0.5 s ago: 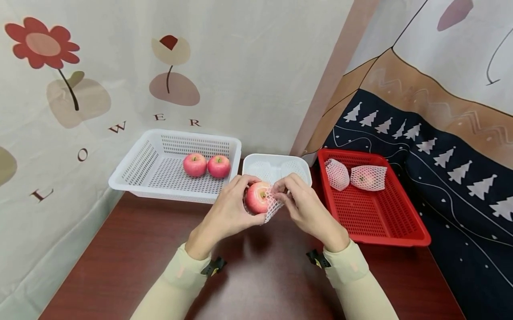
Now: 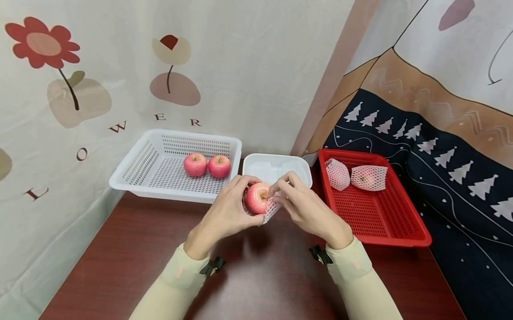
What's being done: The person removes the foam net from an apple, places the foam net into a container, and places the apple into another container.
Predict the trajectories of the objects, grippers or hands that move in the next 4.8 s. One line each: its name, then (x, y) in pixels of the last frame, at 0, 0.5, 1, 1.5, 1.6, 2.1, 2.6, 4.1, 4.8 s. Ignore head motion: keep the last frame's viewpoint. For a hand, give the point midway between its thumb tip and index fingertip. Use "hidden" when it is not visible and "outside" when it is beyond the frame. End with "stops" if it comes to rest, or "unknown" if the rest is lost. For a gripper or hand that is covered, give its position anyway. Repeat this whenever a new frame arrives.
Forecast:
red apple: (258, 198) (255, 191) (251, 186) (247, 183) (246, 183) (239, 183) (236, 184) (216, 174) (210, 169)
white foam net: (272, 206) (273, 196) (274, 194) (279, 198) (281, 196) (291, 177) (289, 164) (285, 171) (285, 171)
left hand: (256, 202) (251, 193) (246, 188) (242, 184) (241, 184) (234, 184) (229, 183) (210, 176) (205, 167)
right hand: (266, 199) (266, 190) (274, 191) (280, 190) (283, 189) (296, 171) (293, 157) (289, 163) (289, 165)

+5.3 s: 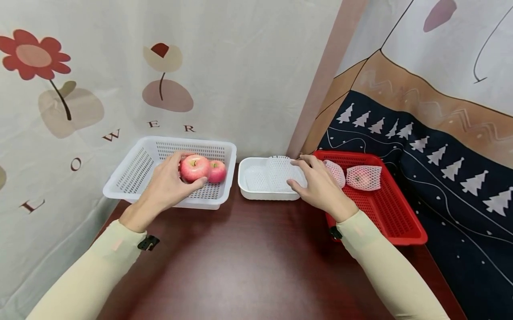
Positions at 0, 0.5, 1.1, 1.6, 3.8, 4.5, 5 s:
red apple: (195, 168) (188, 164) (184, 158) (181, 151) (169, 172) stops
left hand: (191, 168) (184, 162) (178, 156) (172, 150) (160, 166) (174, 159) (182, 167)
right hand: (284, 172) (289, 176) (299, 182) (302, 187) (324, 175) (329, 172) (331, 170)

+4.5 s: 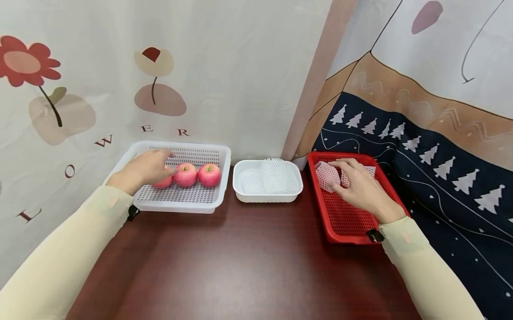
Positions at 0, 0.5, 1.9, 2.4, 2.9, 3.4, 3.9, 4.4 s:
left hand: (168, 163) (175, 171) (215, 197) (229, 202) (239, 206) (247, 207) (255, 206) (261, 205)

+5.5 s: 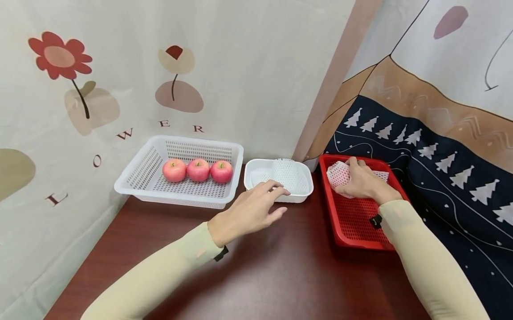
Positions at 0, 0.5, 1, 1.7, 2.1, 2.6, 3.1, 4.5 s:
red-yellow apple: (340, 176) (337, 176) (324, 186) (297, 206) (286, 216) (276, 219) (271, 221) (258, 213)
white foam net: (338, 174) (336, 174) (322, 185) (295, 205) (284, 215) (273, 219) (268, 221) (265, 216)
left hand: (281, 202) (278, 200) (268, 200) (263, 206) (263, 212) (261, 218) (255, 223) (253, 218)
right hand: (334, 176) (332, 175) (317, 186) (290, 208) (277, 217) (268, 221) (262, 217) (264, 214)

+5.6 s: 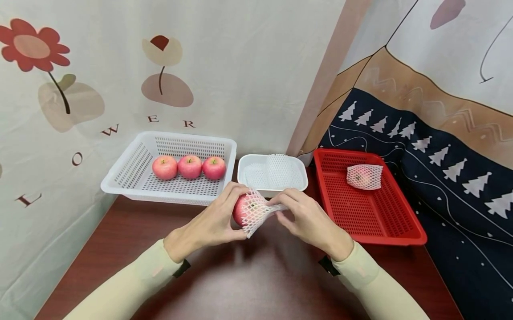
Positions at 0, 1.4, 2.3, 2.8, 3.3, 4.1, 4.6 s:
red-yellow apple: (248, 211) (243, 208) (238, 207) stops
white foam net: (258, 212) (270, 208) (278, 203) (283, 191) (284, 178) (276, 164) (267, 160)
left hand: (243, 214) (239, 211) (235, 210) stops
right hand: (266, 211) (279, 207) (289, 200) (292, 190) (291, 177) (281, 161) (271, 159)

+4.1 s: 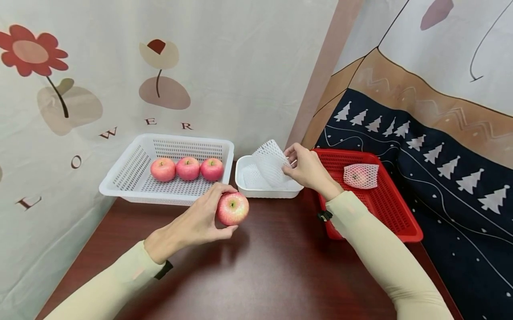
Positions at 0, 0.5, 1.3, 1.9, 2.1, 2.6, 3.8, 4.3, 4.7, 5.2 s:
red-yellow apple: (232, 209) (233, 210) (233, 210) (233, 210) (233, 210) (231, 206) (208, 176) (197, 166) (189, 162) (176, 162)
white foam net: (273, 164) (264, 160) (258, 166) stops
left hand: (228, 210) (229, 212) (229, 212) (229, 212) (229, 212) (228, 208) (205, 177) (193, 168) (186, 162) (170, 163)
right hand: (278, 162) (268, 159) (262, 166) (263, 167) (265, 165) (266, 161) (267, 173) (258, 181) (249, 189) (242, 199)

